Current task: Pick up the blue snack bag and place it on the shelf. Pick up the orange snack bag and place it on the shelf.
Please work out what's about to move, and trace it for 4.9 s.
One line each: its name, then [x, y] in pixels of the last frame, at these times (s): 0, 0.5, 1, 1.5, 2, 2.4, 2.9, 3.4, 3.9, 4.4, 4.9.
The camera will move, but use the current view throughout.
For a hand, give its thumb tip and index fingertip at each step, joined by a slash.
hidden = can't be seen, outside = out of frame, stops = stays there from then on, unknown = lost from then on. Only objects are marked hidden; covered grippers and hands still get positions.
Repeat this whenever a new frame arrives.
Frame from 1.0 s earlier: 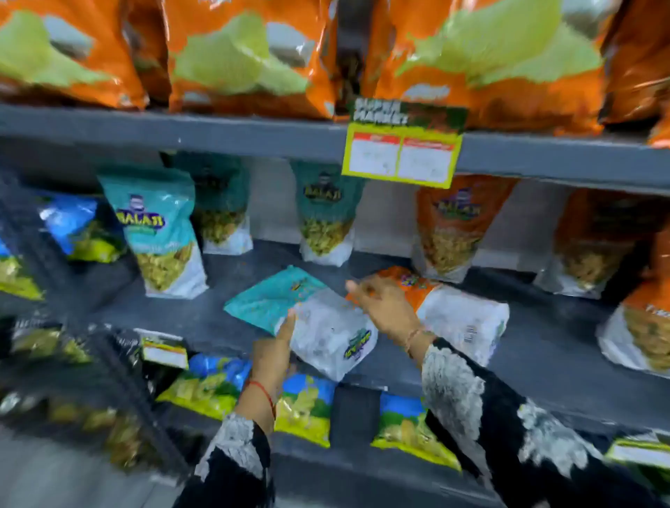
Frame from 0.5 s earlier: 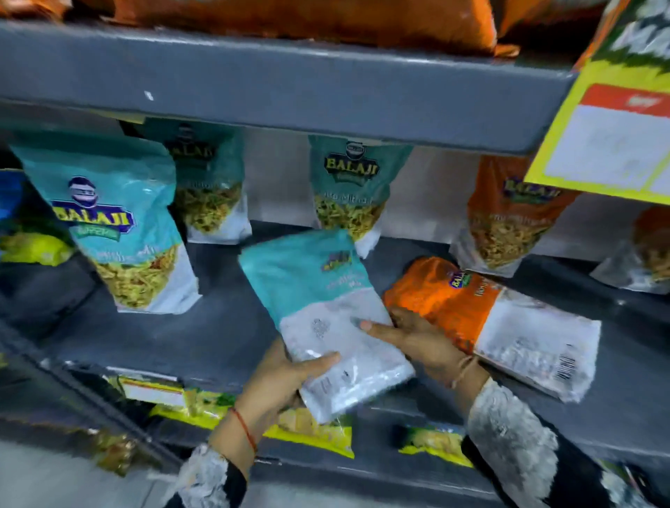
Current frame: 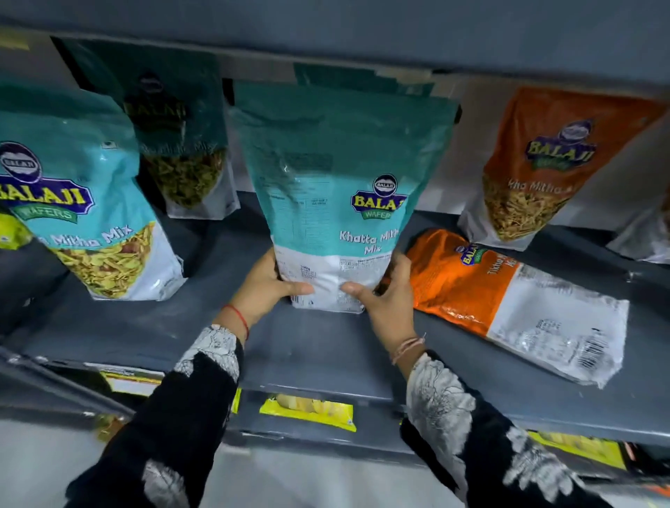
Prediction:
teal Balaji snack bag: [335, 199] [334, 207] [321, 206] [303, 220] stops
orange Balaji snack bag: [513, 302] [513, 302] [513, 302] [495, 301] [567, 247] [563, 221] [584, 240] [562, 221] [593, 297] [625, 323] [625, 323]
left hand: [311, 295]/[306, 252] [328, 313]/[298, 280] [320, 313]/[292, 269] [552, 335]/[554, 347] [593, 350]/[545, 274] [520, 310]/[501, 258] [554, 319]/[504, 278] [520, 331]/[495, 267] [520, 406]/[509, 348] [535, 426]/[492, 361] outside
right hand: [343, 285]/[377, 255] [328, 317]/[355, 284] [342, 311]/[363, 272] [561, 265]/[547, 260] [621, 329]/[611, 288] [563, 312]/[614, 284] [568, 345]/[578, 296] [556, 325]/[558, 288] [569, 402]/[579, 355] [604, 432]/[630, 358] outside

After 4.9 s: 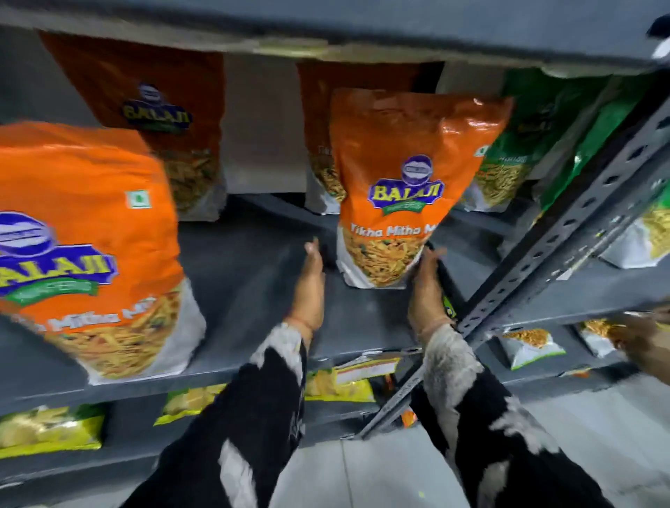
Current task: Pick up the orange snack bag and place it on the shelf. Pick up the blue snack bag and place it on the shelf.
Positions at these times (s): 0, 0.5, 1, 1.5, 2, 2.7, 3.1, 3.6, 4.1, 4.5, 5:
orange Balaji snack bag: [403, 191] [416, 246] [422, 254] hidden hidden hidden hidden hidden hidden hidden hidden
left hand: [316, 246]/[325, 242] [341, 303]/[359, 310] [250, 386]/[259, 374] outside outside outside outside outside outside outside outside
right hand: [431, 248]/[421, 244] [437, 309]/[410, 308] [300, 433]/[310, 388] outside outside outside outside outside outside outside outside

